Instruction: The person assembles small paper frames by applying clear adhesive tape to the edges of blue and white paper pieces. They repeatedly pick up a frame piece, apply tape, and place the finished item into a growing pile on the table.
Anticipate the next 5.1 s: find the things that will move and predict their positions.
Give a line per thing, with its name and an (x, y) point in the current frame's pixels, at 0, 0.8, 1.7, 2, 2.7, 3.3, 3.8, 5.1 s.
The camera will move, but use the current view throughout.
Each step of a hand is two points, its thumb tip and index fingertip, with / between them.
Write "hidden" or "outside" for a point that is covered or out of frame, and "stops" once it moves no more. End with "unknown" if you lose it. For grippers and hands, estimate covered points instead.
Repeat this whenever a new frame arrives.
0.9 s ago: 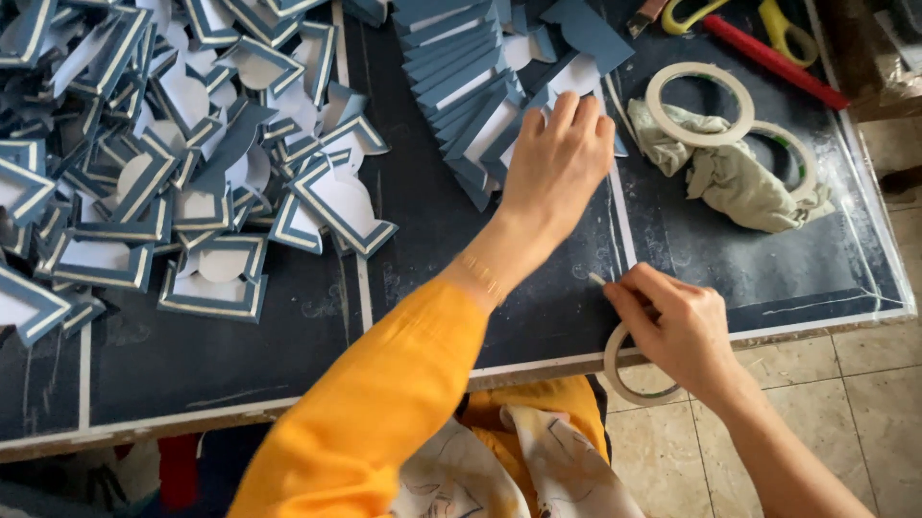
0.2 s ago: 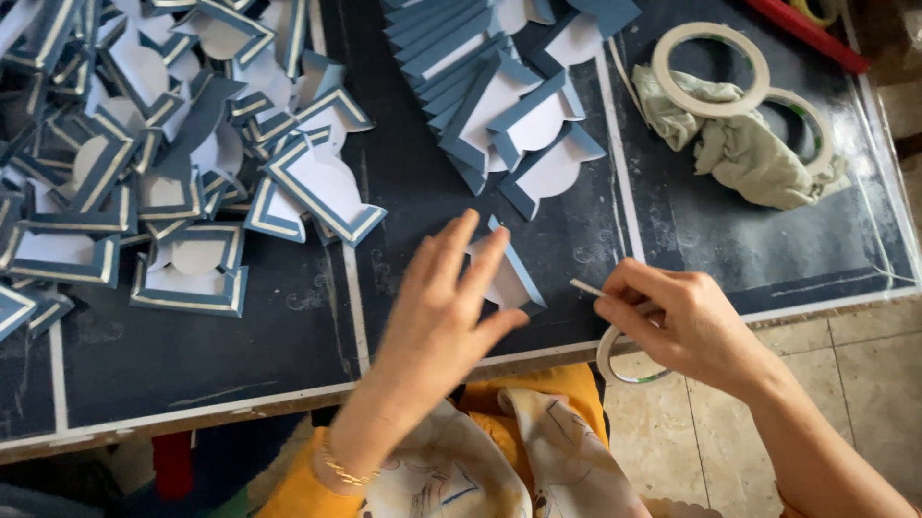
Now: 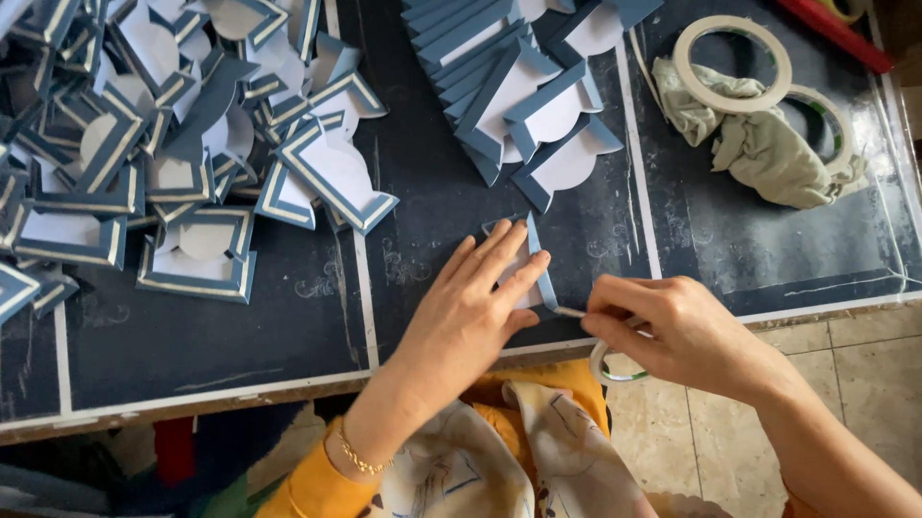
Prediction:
roll of thin white tape: (628, 345) (623, 362) (626, 364) (629, 357) (704, 333) (642, 388) (668, 372) (665, 370)
blue and white paper frame piece: (519, 266) (516, 269) (585, 302) (582, 297) (582, 296) (576, 263) stops
left hand: (528, 313)/(548, 255) (519, 309)/(543, 281) (522, 312)/(587, 304) (558, 342)/(581, 304) (538, 344)/(591, 311) (556, 296)/(562, 238) (562, 298)/(574, 239) (573, 301)/(574, 247)
right hand: (589, 321)/(605, 325) (554, 312)/(588, 310) (591, 333)/(609, 338) (590, 318)/(603, 326) (632, 292)/(673, 299) (579, 335)/(564, 338) (627, 313)/(659, 330) (626, 313)/(657, 331)

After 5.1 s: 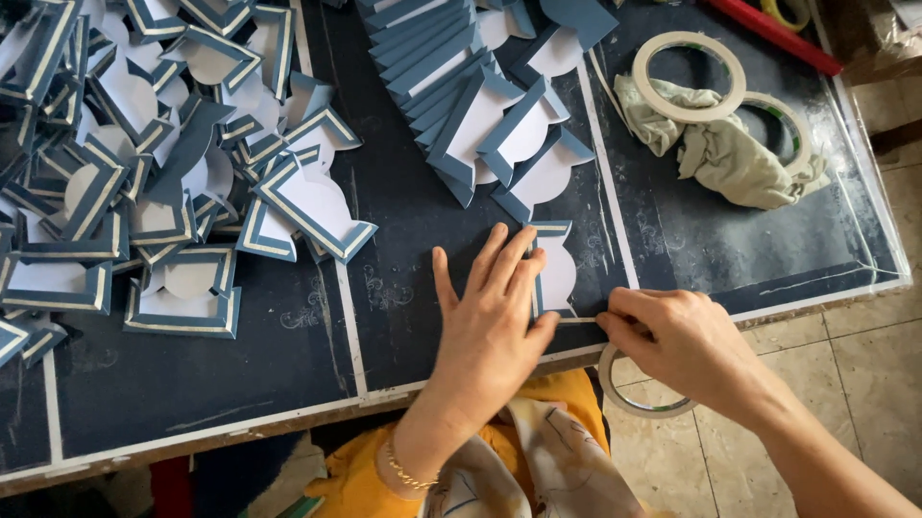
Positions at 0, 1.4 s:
roll of thin white tape: (647, 374) (657, 342)
blue and white paper frame piece: (552, 269) (331, 224)
blue and white paper frame piece: (543, 174) (518, 208)
left hand: (550, 312)/(547, 260) (492, 175)/(506, 151)
right hand: (606, 320)/(636, 336) (620, 266)/(631, 285)

